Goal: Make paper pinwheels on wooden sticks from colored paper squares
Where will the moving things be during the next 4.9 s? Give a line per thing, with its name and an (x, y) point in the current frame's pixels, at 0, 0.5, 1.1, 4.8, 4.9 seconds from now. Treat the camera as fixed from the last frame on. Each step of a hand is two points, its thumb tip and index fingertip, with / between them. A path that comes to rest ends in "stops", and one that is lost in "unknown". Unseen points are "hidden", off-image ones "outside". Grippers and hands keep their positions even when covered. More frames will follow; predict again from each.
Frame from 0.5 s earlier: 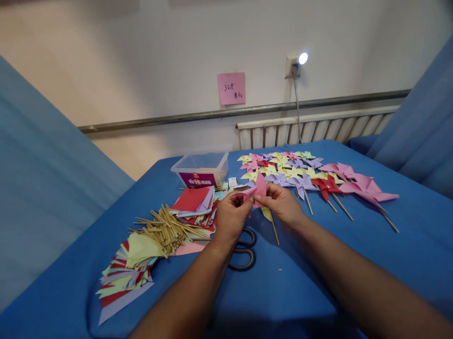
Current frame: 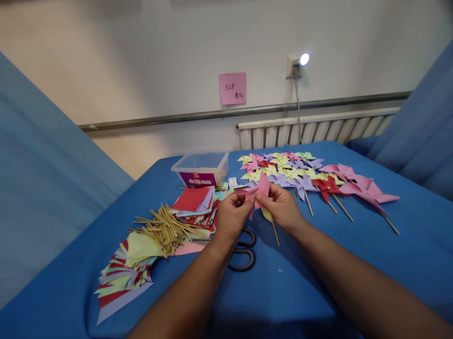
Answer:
pink paper pinwheel: (258, 193) (257, 193) (262, 188) hidden (239, 193)
left hand: (256, 198)/(250, 203) (256, 197)/(249, 203) (258, 205)/(263, 194) unknown

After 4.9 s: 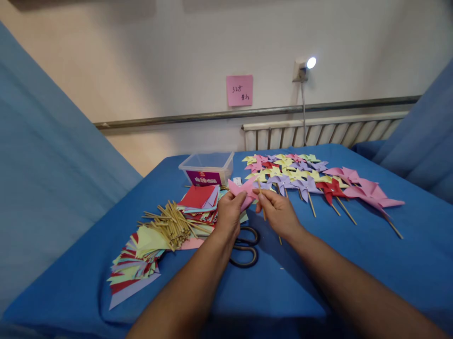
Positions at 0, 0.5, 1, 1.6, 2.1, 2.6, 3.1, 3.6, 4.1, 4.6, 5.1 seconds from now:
wooden stick: (261, 202) (255, 210) stops
right hand: (258, 194)/(252, 192) (250, 203)/(251, 205) (250, 201)/(251, 208) (249, 201)/(255, 208) stops

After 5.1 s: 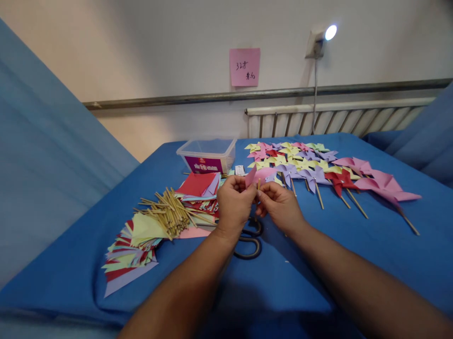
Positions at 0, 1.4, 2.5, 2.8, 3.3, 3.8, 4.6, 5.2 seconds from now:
pink paper pinwheel: (255, 177) (259, 180) (260, 182) (260, 182) (260, 182) (256, 181) (265, 193) (262, 188)
wooden stick: (257, 200) (262, 194) (265, 208) (266, 210) (262, 209) (254, 206) (257, 218) (255, 213)
left hand: (257, 184)/(249, 186) (257, 178)/(253, 174) (261, 181)/(256, 179) (260, 181)/(256, 179) (262, 181)/(258, 182) (258, 180)/(255, 178) (267, 190)/(267, 186) (265, 188)/(255, 192)
right hand: (254, 190)/(259, 197) (261, 185)/(261, 191) (258, 189)/(255, 191) (257, 189)/(255, 192) (256, 188)/(258, 196) (266, 180)/(264, 184) (274, 174)/(264, 179) (273, 177)/(269, 165)

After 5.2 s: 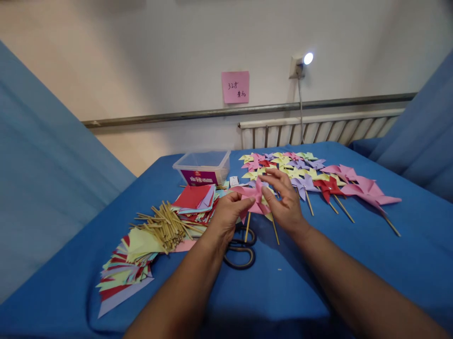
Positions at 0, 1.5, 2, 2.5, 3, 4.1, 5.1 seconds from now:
pink paper pinwheel: (254, 199) (246, 195) (255, 198) (257, 194) (259, 190) (249, 198) (248, 197)
wooden stick: (248, 223) (248, 220) (250, 222) (257, 217) (259, 215) (249, 221) (253, 221)
left hand: (257, 199)/(249, 203) (253, 195)/(252, 192) (259, 200)/(254, 198) (251, 193)/(252, 196) (251, 191)/(256, 193) (252, 195)/(251, 193) (252, 194)/(249, 191)
right hand: (263, 188)/(260, 177) (253, 197)/(257, 184) (254, 199)/(253, 195) (256, 193)/(255, 191) (259, 190)/(256, 188) (249, 204)/(252, 191) (249, 202)/(255, 180)

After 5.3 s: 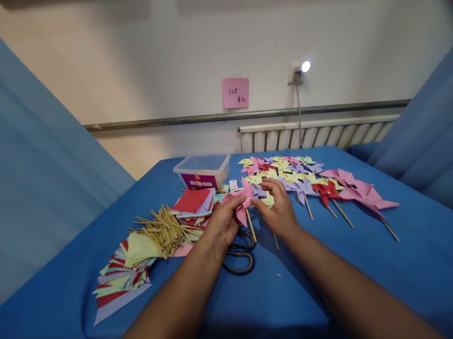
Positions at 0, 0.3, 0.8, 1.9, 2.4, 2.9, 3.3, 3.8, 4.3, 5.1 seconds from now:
pink paper pinwheel: (244, 200) (244, 200) (247, 201) (250, 201) (249, 201) (250, 201) (254, 206) (255, 208) (258, 209) (262, 215)
wooden stick: (251, 222) (249, 222) (255, 225) (254, 233) (254, 233) (251, 232) (249, 237) (249, 240) (248, 241) (246, 248)
left hand: (249, 197)/(246, 193) (248, 197)/(245, 194) (251, 199)/(250, 195) (252, 200)/(252, 195) (252, 200)/(253, 193) (251, 199)/(252, 192) (255, 202)/(256, 196) (260, 206)/(260, 202) (260, 207)/(262, 202) (266, 212)/(269, 209)
right hand: (253, 201)/(259, 186) (247, 209)/(252, 205) (251, 204)/(253, 206) (259, 196)/(258, 203) (252, 206)/(254, 206) (262, 196)/(262, 203) (263, 192)/(259, 196) (259, 198)/(256, 202) (267, 186)/(260, 191) (266, 191)/(265, 202)

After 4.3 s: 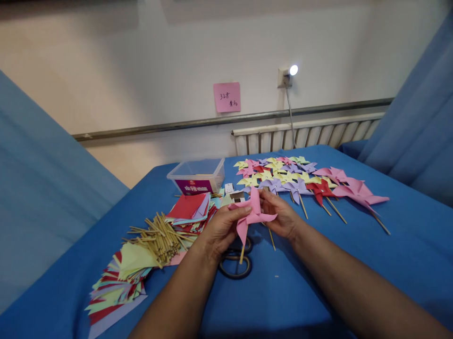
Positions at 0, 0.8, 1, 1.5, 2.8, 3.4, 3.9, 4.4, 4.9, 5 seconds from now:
pink paper pinwheel: (253, 213) (256, 218) (255, 218) (255, 218) (234, 198) (236, 193) (238, 196) (243, 200) (258, 209) (258, 208)
wooden stick: (243, 246) (241, 252) (240, 252) (242, 249) (244, 220) (246, 215) (246, 218) (250, 224) (263, 237) (263, 237)
left hand: (255, 210)/(257, 205) (260, 215)/(263, 212) (258, 216)/(262, 210) (258, 215)/(261, 210) (238, 197)/(234, 200) (236, 195)/(233, 199) (239, 196)/(233, 197) (246, 199)/(242, 199) (262, 209)/(255, 208) (263, 209)/(255, 209)
right hand: (260, 189)/(254, 194) (260, 194)/(260, 205) (260, 193)/(255, 201) (257, 196)/(260, 205) (240, 219)/(245, 223) (244, 214)/(247, 218) (241, 217)/(246, 222) (241, 220)/(251, 225) (257, 231)/(265, 241) (257, 232)/(265, 242)

